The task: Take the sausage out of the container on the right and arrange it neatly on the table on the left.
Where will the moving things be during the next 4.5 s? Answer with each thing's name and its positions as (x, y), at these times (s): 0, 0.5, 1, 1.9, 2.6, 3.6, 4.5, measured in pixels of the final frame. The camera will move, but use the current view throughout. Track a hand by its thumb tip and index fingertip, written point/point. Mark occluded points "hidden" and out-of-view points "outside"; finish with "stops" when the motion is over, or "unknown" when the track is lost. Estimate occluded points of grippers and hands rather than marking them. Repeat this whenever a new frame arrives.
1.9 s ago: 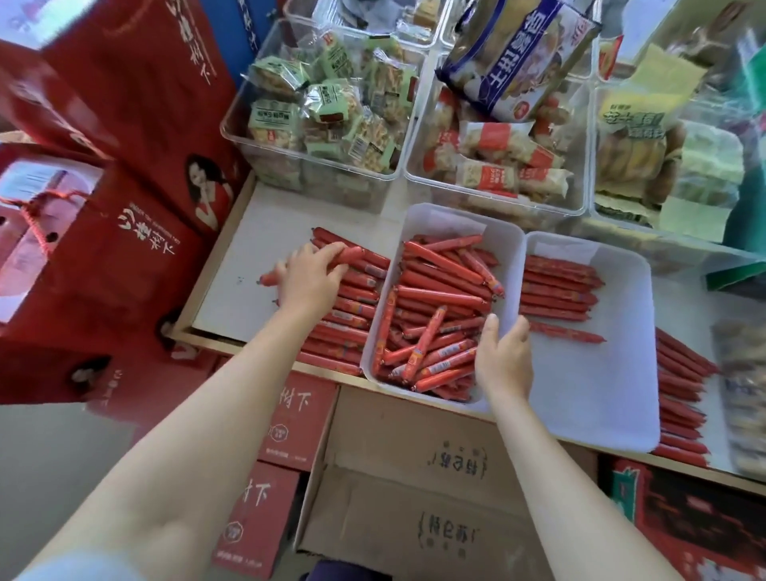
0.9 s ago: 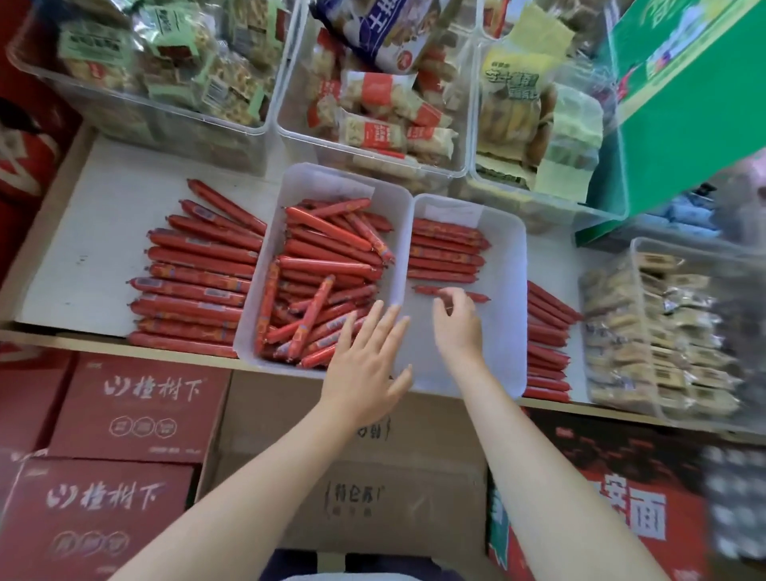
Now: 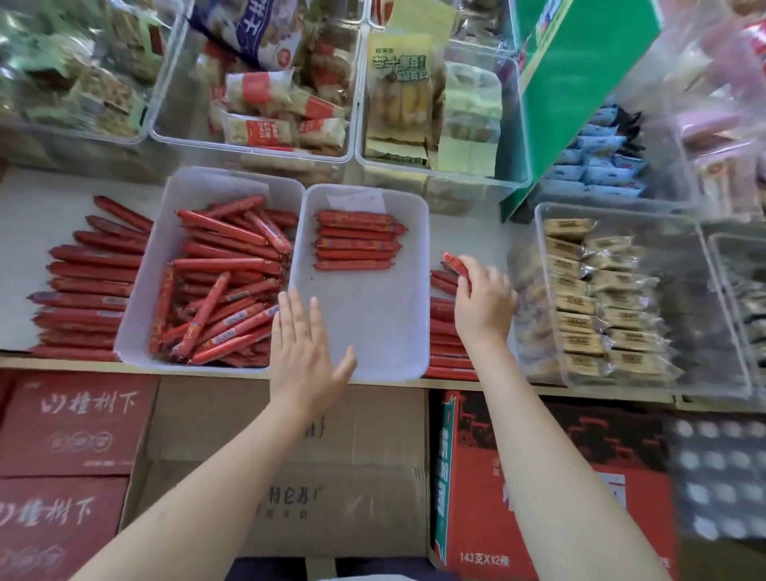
red sausage: (354, 265) (354, 265) (349, 272) (468, 286) hidden hidden hidden
red sausage: (356, 254) (356, 254) (356, 254) (356, 254) (351, 257) (466, 300) hidden
left hand: (348, 347)/(307, 302) (335, 338)/(303, 296) (333, 337)/(309, 287) (347, 314)/(312, 276) (339, 321)/(311, 281) (349, 320)/(317, 278) (346, 317)/(315, 279)
right hand: (469, 278)/(464, 258) (453, 275)/(449, 253) (353, 282)/(351, 262) (450, 276)/(446, 270) (346, 266)/(352, 253) (443, 285)/(441, 278) (386, 251)/(379, 236)

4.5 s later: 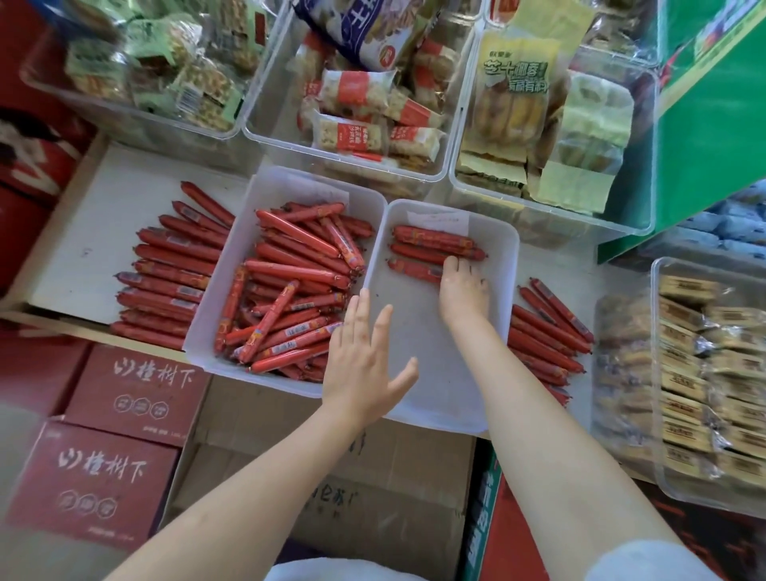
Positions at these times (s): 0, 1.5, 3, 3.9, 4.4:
red sausage: (425, 272) (191, 238) hidden hidden hidden
red sausage: (427, 255) (427, 255) (422, 276) (560, 324) hidden
left hand: (411, 355)/(382, 304) (208, 252)/(221, 226) (370, 366)/(356, 306) (397, 365)/(375, 308) (393, 361)/(375, 307)
right hand: (461, 280)/(455, 260) (315, 317)/(363, 298) (446, 293)/(447, 285) (535, 306)/(526, 311) (456, 267)/(467, 239)

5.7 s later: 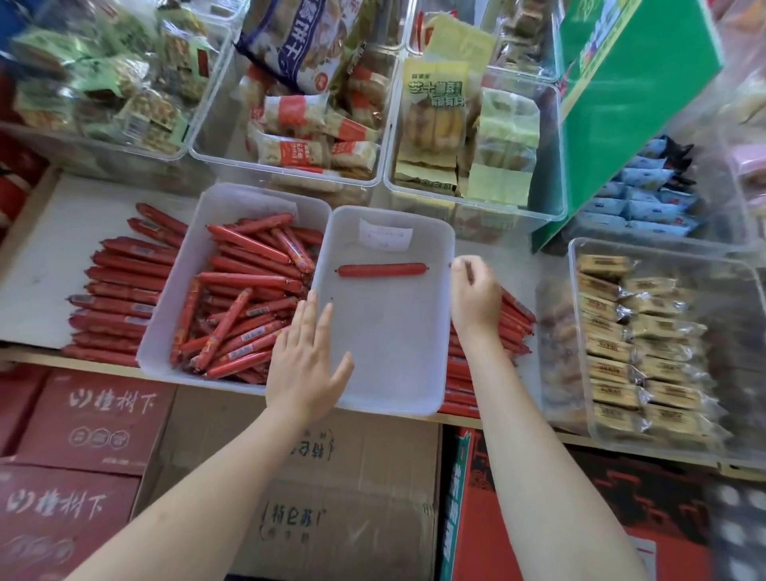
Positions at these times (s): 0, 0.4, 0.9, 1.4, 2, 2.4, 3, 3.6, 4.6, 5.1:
red sausage: (382, 270) (373, 255) (367, 290) (84, 309) (75, 282) (86, 276) hidden hidden hidden hidden
red sausage: (224, 329) (224, 329) (224, 329) (224, 329) (233, 322) (238, 322) (229, 326) (456, 346) hidden hidden
red sausage: (243, 280) (243, 280) (243, 280) (243, 280) (243, 280) (243, 280) (243, 280) (243, 280) (243, 280) (237, 297)
left hand: (347, 352)/(324, 304) (347, 351)/(325, 305) (347, 350)/(326, 303) (166, 310)/(165, 300) (138, 293)/(151, 265) (152, 289)/(155, 255) (146, 311)/(156, 290) (366, 369)/(359, 351) (209, 375)/(185, 333) (173, 382)/(132, 336)
right hand: (459, 263)/(450, 270) (395, 275)/(402, 251) (401, 285)/(384, 321) (205, 330)/(206, 351) (205, 327)/(224, 317) (216, 332)/(216, 324) (222, 328)/(217, 325) (449, 335)/(439, 336) (314, 345)/(304, 337) (251, 317)/(254, 313)

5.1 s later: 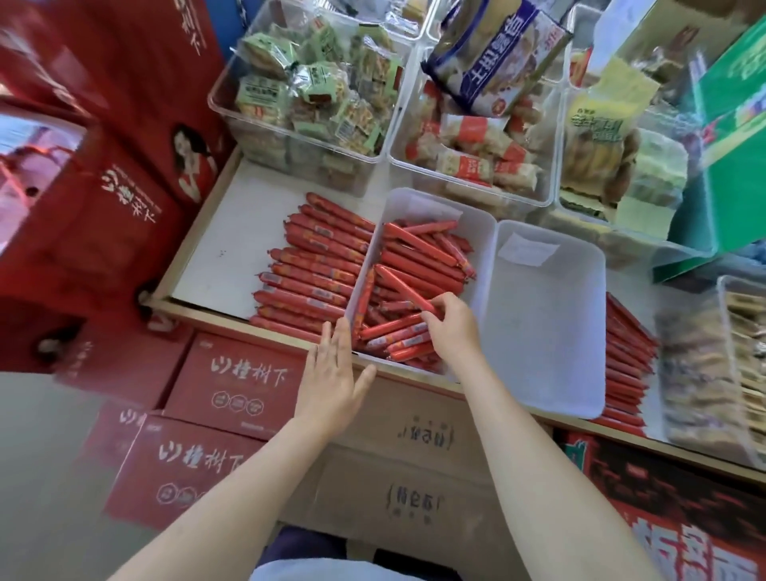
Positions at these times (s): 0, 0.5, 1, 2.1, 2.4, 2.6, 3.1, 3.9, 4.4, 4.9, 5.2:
red sausage: (407, 291) (537, 364) (624, 367) hidden hidden hidden hidden hidden hidden hidden hidden
red sausage: hidden hidden (455, 345) (414, 339) (440, 301) (451, 332) (672, 394) (628, 363) stops
red sausage: hidden hidden (416, 346) (416, 346) (416, 346) (416, 346) (416, 346) (416, 346) (418, 343) (447, 328) (535, 356)
left hand: (370, 361)/(338, 316) (478, 393)/(460, 347) (551, 414)/(523, 381) (393, 420)/(396, 359) (408, 390)/(395, 348) (430, 333)/(429, 321) (575, 410)/(563, 387) (488, 408)/(466, 374) (395, 411)/(398, 371) (416, 364)/(411, 358) (497, 365)/(493, 363)
right hand: (428, 311)/(429, 308) (552, 322)/(535, 329) (619, 366)/(610, 354) (440, 336)/(439, 320) (466, 315)/(462, 329) (491, 342)/(481, 354) (666, 383)/(656, 386) (576, 355)/(562, 345) (431, 347)/(426, 335) (449, 330)/(452, 318) (532, 365)/(529, 345)

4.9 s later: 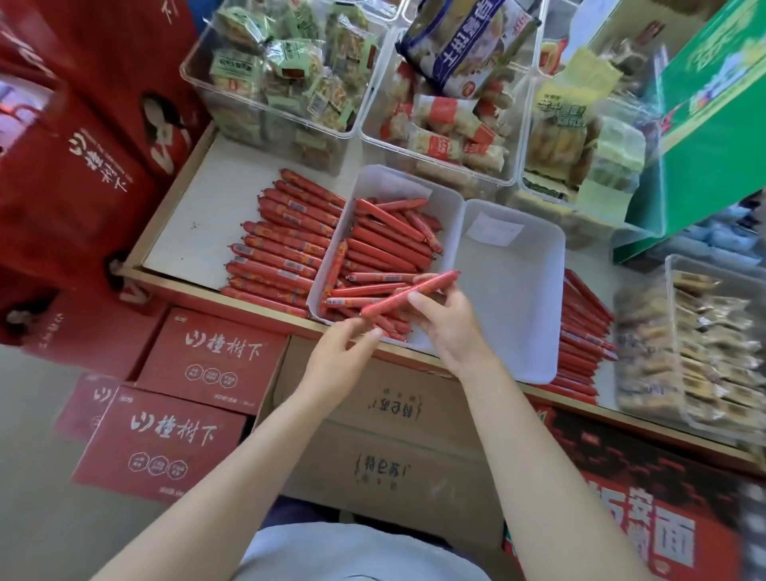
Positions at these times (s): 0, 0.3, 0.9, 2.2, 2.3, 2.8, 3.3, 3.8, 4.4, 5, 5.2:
red sausage: (409, 294) (488, 318) (590, 326) hidden hidden hidden hidden hidden hidden hidden hidden
red sausage: (363, 302) (363, 302) (363, 302) (361, 307) (364, 298) (444, 300) (596, 330) (581, 343) hidden hidden hidden
red sausage: hidden hidden hidden hidden hidden hidden (378, 313) (378, 313) (378, 313) (369, 312) (392, 295)
left hand: (378, 325)/(375, 323) (452, 325)/(450, 325) (503, 380)/(481, 359) (352, 366)/(354, 320) (352, 368)/(353, 322) (426, 319)/(431, 328) (530, 388)/(508, 354) (515, 406)/(503, 365) (362, 370)/(359, 326) (345, 375)/(356, 322) (357, 355)/(358, 312)
right hand: (411, 296)/(414, 284) (485, 326)/(482, 307) (596, 333)/(594, 319) (366, 311)/(364, 301) (368, 304)/(370, 294) (452, 298)/(440, 282) (598, 342)/(590, 325) (586, 349)/(574, 338) (433, 319)/(428, 316) (379, 324)/(387, 327) (410, 290)/(411, 291)

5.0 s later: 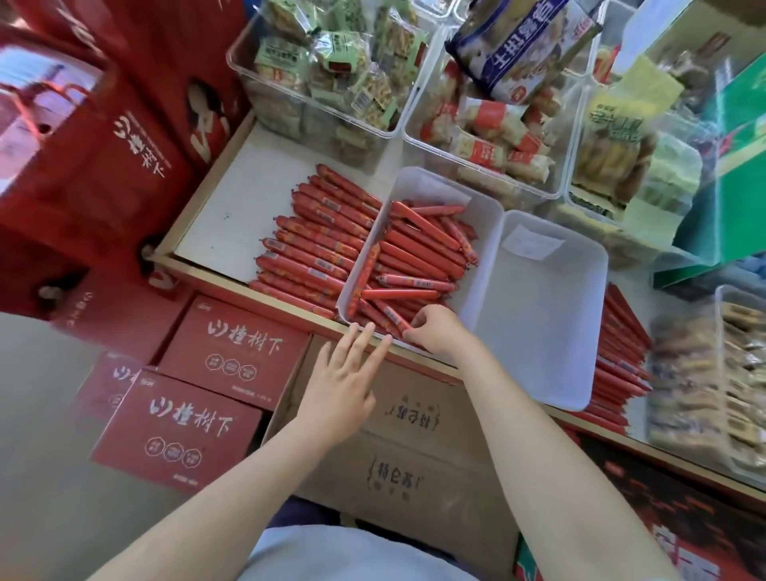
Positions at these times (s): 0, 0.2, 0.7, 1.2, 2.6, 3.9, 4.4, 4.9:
red sausage: (396, 319) (424, 304) (557, 356) (615, 415) hidden hidden hidden hidden
red sausage: (379, 320) (379, 320) (379, 320) (379, 320) (388, 320) (628, 352) hidden hidden
left hand: (369, 382)/(385, 329) (384, 364)/(387, 319) (543, 371)/(539, 375) (548, 435)/(553, 386) (346, 372)/(362, 323) (557, 387)/(512, 338) (418, 384)/(408, 341) (408, 393)/(416, 333)
right hand: (405, 331)/(413, 336) (444, 301)/(444, 302) (597, 339)/(577, 350) (623, 414)/(613, 415) (388, 326)/(399, 333) (618, 361)/(615, 332) (501, 312)/(488, 303) (422, 301)/(426, 292)

